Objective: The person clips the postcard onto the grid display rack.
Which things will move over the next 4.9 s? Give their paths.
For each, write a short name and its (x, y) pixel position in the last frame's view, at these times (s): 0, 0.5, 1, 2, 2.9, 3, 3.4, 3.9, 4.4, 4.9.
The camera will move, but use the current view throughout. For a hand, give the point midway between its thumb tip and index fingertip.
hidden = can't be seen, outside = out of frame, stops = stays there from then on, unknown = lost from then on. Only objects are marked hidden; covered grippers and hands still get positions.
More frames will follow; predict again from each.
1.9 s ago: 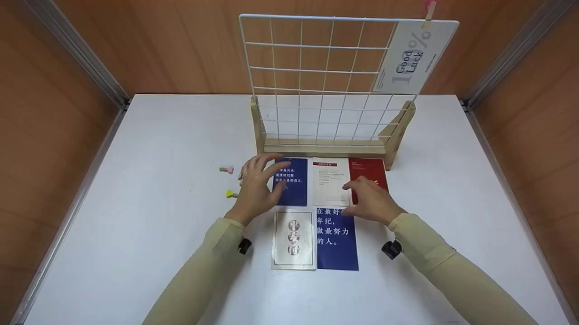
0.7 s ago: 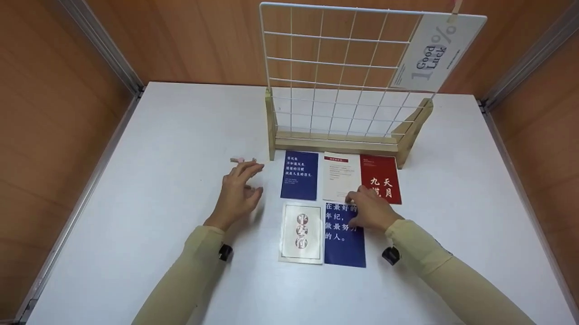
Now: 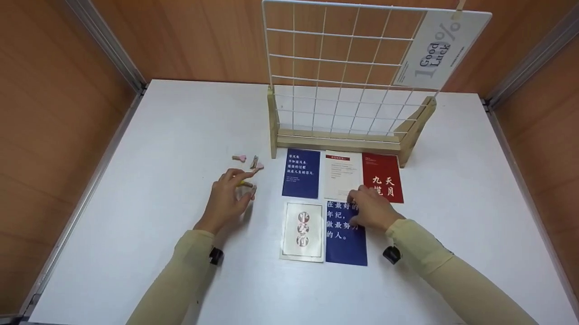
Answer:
left hand: (249, 184) (249, 192) (246, 195) (246, 196) (245, 192) stops

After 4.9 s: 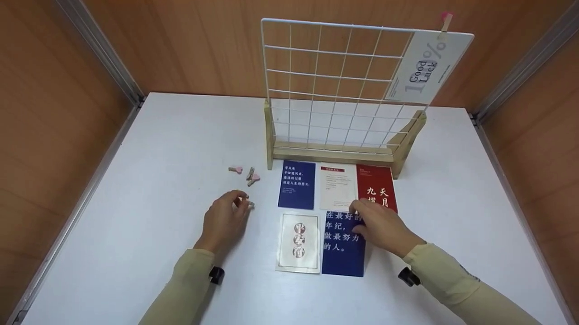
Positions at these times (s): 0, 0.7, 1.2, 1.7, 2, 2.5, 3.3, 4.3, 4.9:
dark blue postcard with large white Chinese characters: (344, 244) (343, 248) (343, 253) (342, 252) (344, 250) (347, 244) (347, 228) (346, 212) (345, 201)
right hand: (348, 223) (349, 227) (349, 233) (351, 236) (352, 233) (356, 228) (358, 214) (359, 200) (358, 189)

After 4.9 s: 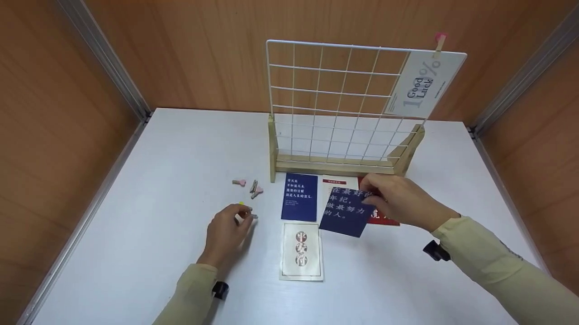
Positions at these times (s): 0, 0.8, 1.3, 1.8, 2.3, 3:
dark blue postcard with large white Chinese characters: (347, 212) (346, 194) (349, 178) (351, 164) (353, 150) (357, 132)
right hand: (360, 200) (361, 184) (364, 169) (368, 153) (369, 138) (372, 119)

